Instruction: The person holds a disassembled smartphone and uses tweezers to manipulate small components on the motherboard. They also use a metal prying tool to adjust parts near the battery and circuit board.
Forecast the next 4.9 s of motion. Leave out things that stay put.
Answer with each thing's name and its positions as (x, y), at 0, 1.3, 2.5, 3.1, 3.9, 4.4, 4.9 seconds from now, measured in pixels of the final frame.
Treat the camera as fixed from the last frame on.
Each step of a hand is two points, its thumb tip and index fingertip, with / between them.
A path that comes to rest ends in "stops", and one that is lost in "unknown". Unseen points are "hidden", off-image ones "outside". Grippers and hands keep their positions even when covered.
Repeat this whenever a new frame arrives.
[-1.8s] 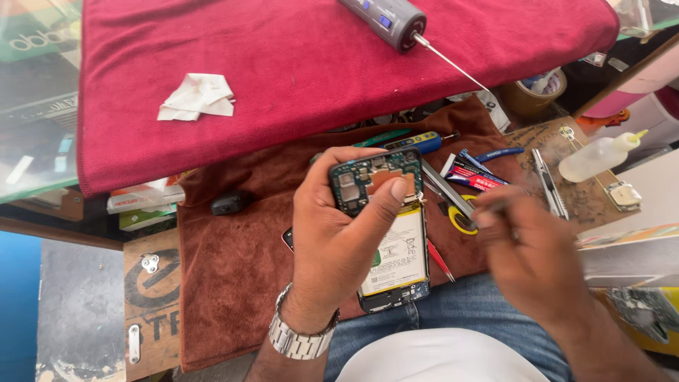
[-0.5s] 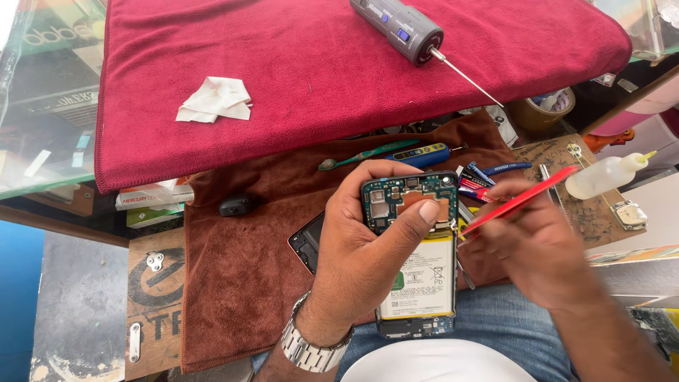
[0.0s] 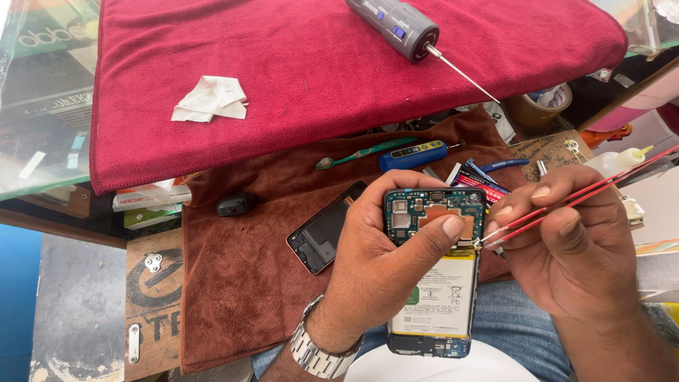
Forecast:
disassembled smartphone with exposed battery: (433, 272) (447, 271) (452, 267) (453, 266) (446, 269) (443, 261) (446, 267)
red tweezers: (578, 197) (595, 214) (604, 215) (605, 210) (590, 265) (595, 259) (589, 220)
left hand: (453, 223)/(443, 190) (482, 247)/(467, 218) (486, 250)/(476, 225) (484, 248)/(475, 225) (465, 259)/(462, 246) (468, 259)/(463, 247) (439, 227)/(434, 208)
right hand: (563, 217)/(545, 215) (567, 213)/(565, 217) (567, 215)/(560, 215) (566, 210)/(556, 211) (562, 262)/(572, 246) (563, 256)/(570, 255) (563, 220)/(553, 226)

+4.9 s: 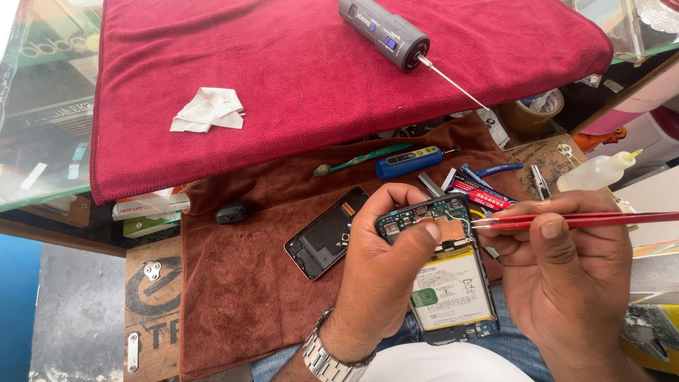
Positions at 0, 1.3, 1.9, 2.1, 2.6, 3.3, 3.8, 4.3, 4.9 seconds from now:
disassembled smartphone with exposed battery: (440, 268) (437, 266) (441, 260) (446, 262) (461, 270) (444, 267) (440, 263) (434, 263) (432, 263)
red tweezers: (578, 221) (579, 234) (566, 250) (565, 253) (553, 250) (537, 211) (530, 236) (577, 222) (574, 238)
left hand: (433, 229)/(428, 211) (460, 243)/(440, 227) (473, 265)/(447, 249) (474, 273)/(455, 253) (479, 268)/(463, 261) (445, 219)/(435, 201) (446, 216)/(432, 201) (434, 215)/(417, 198) (437, 218)/(417, 201)
right hand: (553, 221)/(545, 227) (541, 235)/(544, 223) (510, 267)/(498, 234) (494, 273)/(488, 241) (500, 275)/(494, 245) (507, 225)/(481, 206) (558, 201)/(513, 208) (532, 228)/(535, 220) (517, 236)/(528, 227)

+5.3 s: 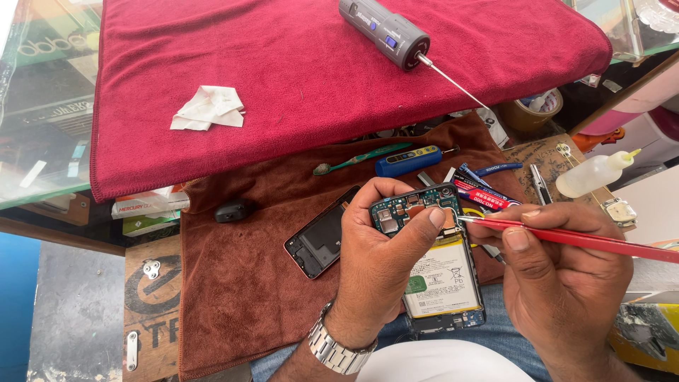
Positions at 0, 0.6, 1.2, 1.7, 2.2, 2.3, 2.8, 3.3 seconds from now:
disassembled smartphone with exposed battery: (431, 260) (431, 258) (440, 272) (437, 263) (437, 261) (437, 260) (431, 268) (434, 263)
red tweezers: (573, 238) (572, 241) (554, 227) (558, 231) (557, 239) (556, 239) (557, 238) (540, 256)
left hand: (436, 214)/(417, 199) (442, 214)/(421, 200) (459, 234)/(431, 218) (453, 234)/(448, 220) (458, 233)/(451, 222) (460, 237)/(452, 223) (437, 218)/(435, 210) (454, 230)/(446, 220)
right hand: (516, 234)/(525, 226) (515, 237)/(531, 222) (494, 233)/(481, 215) (481, 239)/(477, 226) (483, 240)/(480, 228) (481, 240)/(480, 230) (486, 246)/(467, 226) (472, 248)/(469, 241)

